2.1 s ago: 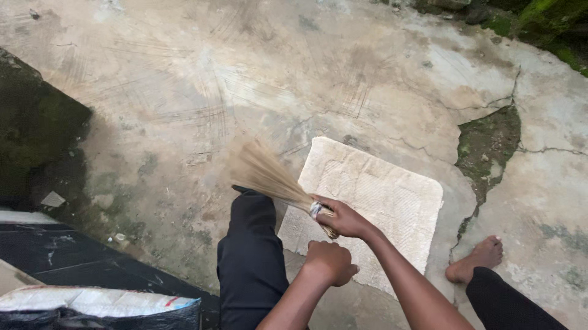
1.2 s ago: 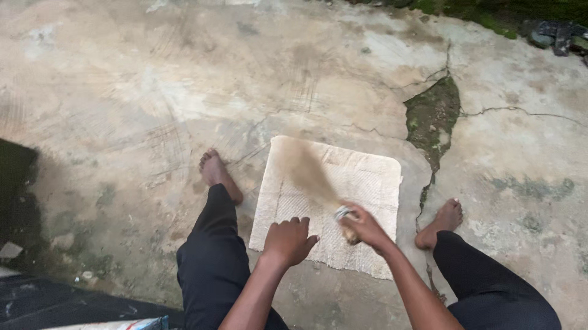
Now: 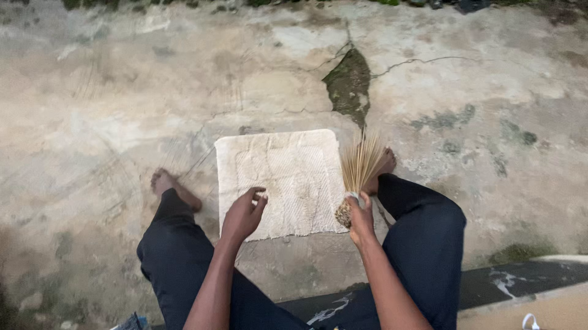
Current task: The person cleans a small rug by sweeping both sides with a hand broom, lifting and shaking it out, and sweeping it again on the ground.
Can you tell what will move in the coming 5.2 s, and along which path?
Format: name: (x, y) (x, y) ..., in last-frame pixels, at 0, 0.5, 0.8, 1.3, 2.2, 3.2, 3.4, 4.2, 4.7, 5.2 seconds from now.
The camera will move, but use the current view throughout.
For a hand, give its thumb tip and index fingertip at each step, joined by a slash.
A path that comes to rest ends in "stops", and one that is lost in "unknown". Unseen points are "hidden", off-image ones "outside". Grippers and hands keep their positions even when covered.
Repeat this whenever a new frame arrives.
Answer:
straw hand broom: (356, 179) (325, 194) (343, 173) (345, 193) (332, 148) (325, 189) (318, 157) (310, 235) (290, 224) (278, 199)
left hand: (266, 198)/(263, 190) (269, 216)/(266, 204) (271, 218)/(268, 206) (275, 216)/(272, 206) (277, 219)/(273, 208) (270, 220)/(272, 212) (270, 218)/(271, 210) (263, 214)/(263, 205) (236, 210)/(235, 200) (228, 211)/(224, 200)
right hand: (353, 199)/(357, 194) (355, 214)/(354, 190) (363, 198)/(365, 180) (369, 203)/(378, 192) (345, 183)/(355, 168) (348, 201)/(349, 187) (337, 186)/(344, 170) (325, 221)/(320, 210) (317, 222)/(309, 215) (297, 213)/(291, 203)

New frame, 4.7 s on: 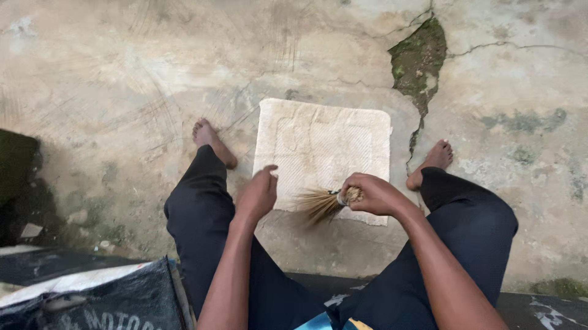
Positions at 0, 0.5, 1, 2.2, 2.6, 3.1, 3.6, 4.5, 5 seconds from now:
straw hand broom: (325, 203) (319, 174) (311, 151) (284, 190) (307, 135) (307, 157) (312, 162) (359, 139) (310, 161)
left hand: (275, 176)/(275, 166) (267, 175)/(265, 164) (256, 168)/(253, 157) (245, 157)/(237, 146) (250, 159)/(244, 147) (253, 153)/(245, 141) (259, 151)/(253, 138) (264, 153)/(258, 138) (254, 144)/(248, 129)
right hand: (354, 207)/(347, 198) (335, 193)/(332, 182) (333, 179)/(337, 162) (307, 194)/(306, 181) (325, 167)/(327, 150) (336, 174)/(336, 166) (346, 174)/(341, 170) (352, 171)/(362, 163) (334, 182)/(323, 181)

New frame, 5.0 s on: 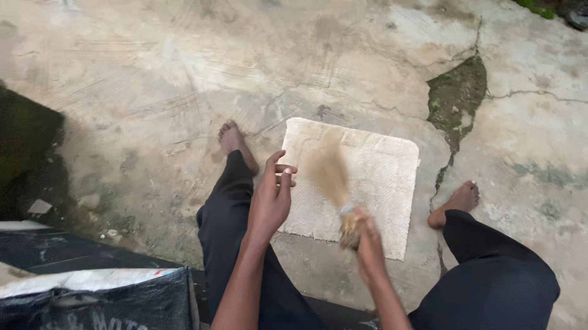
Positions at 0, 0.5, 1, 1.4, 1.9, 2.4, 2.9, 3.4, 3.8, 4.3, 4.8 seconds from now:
straw hand broom: (337, 188) (297, 222) (316, 197) (378, 176) (301, 154) (468, 174) (308, 162) (465, 188) (307, 180) (437, 186) (384, 201)
left hand: (288, 171)/(283, 152) (289, 164)/(284, 147) (296, 172)/(290, 155) (293, 175)/(287, 156) (295, 167)/(290, 150) (303, 172)/(300, 153) (301, 171)/(296, 153) (304, 175)/(298, 156) (305, 174)/(297, 157) (309, 178)/(299, 159) (304, 191)/(304, 170)
right hand: (362, 216)/(348, 211) (318, 242)/(309, 240) (338, 209)/(329, 203) (396, 190)/(380, 187) (323, 184)/(319, 173) (456, 184)/(442, 181) (350, 182)/(339, 172) (437, 198)/(436, 195) (360, 197)/(347, 186) (413, 205)/(422, 201) (405, 211)/(391, 208)

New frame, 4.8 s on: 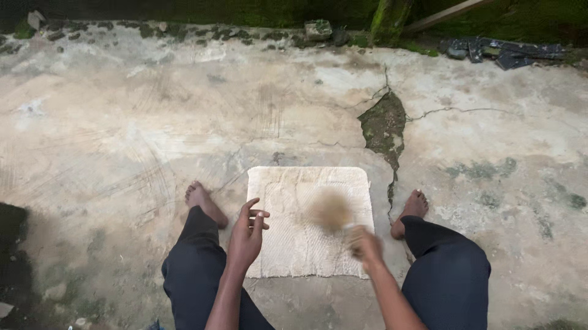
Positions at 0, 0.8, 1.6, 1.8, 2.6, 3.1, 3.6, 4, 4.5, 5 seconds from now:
straw hand broom: (338, 220) (304, 223) (315, 216) (388, 211) (395, 214) (292, 214) (300, 224) (356, 214) (287, 226) (336, 230)
left hand: (261, 214)/(258, 198) (269, 218)/(264, 202) (266, 218)/(261, 201) (266, 219)/(261, 202) (271, 217)/(266, 200) (269, 217)/(264, 200) (272, 213)/(268, 195) (270, 221)/(266, 204) (274, 219)/(270, 202) (275, 213)/(271, 197)
right hand: (356, 224)/(346, 225) (339, 230)/(327, 227) (344, 228)/(333, 230) (380, 226)/(371, 225) (378, 229)/(369, 235) (333, 231)/(320, 230) (328, 233)/(318, 228) (364, 226)/(352, 227) (326, 238)/(311, 238) (332, 248)/(330, 252)

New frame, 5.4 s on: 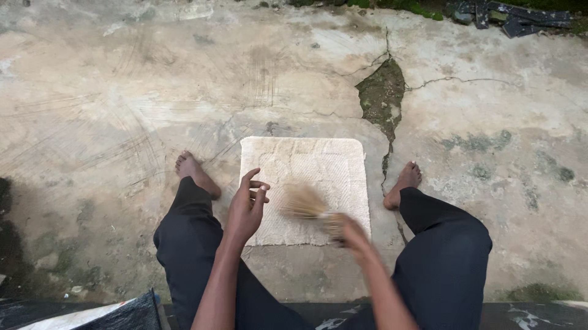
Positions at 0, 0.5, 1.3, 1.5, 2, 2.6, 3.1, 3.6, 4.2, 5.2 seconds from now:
straw hand broom: (314, 210) (290, 230) (274, 224) (307, 210) (285, 215) (327, 216) (376, 202) (275, 218) (301, 235) (284, 233)
left hand: (264, 188)/(258, 168) (270, 187)/(264, 169) (274, 189)/(270, 170) (265, 187)/(259, 168) (265, 184)/(259, 165) (267, 186)/(261, 167) (264, 183)/(256, 165) (263, 185)/(258, 165) (265, 188)/(258, 168) (265, 190)/(258, 172)
right hand: (338, 214)/(327, 221) (311, 237)/(307, 232) (312, 232)/(298, 230) (336, 219)/(325, 218) (315, 233)/(305, 226) (322, 235)/(322, 228) (368, 218)/(363, 214) (318, 220)/(302, 224) (309, 250)/(306, 254) (286, 267)/(283, 263)

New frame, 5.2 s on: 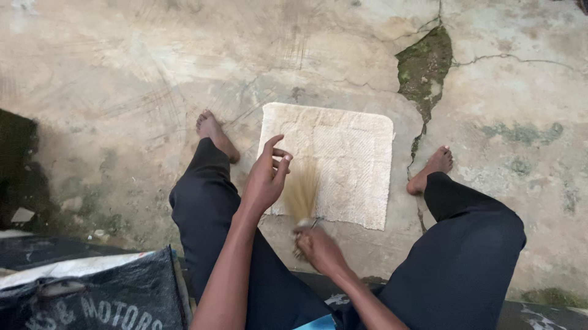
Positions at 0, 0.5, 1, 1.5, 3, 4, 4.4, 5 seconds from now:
straw hand broom: (302, 204) (345, 193) (379, 173) (363, 160) (305, 166) (333, 128) (340, 141) (412, 166)
left hand: (288, 158)/(281, 138) (287, 156)/(281, 134) (292, 157)/(285, 136) (291, 163)/(284, 143) (285, 148)/(278, 139) (284, 147)/(279, 138) (286, 145)/(280, 135) (291, 155)/(282, 142)
right hand: (302, 238)/(299, 233) (357, 239)/(358, 213) (393, 211)/(393, 197) (387, 186)/(378, 171) (326, 194)/(323, 183) (343, 162)/(349, 142) (358, 173)/(356, 169) (393, 183)/(393, 188)

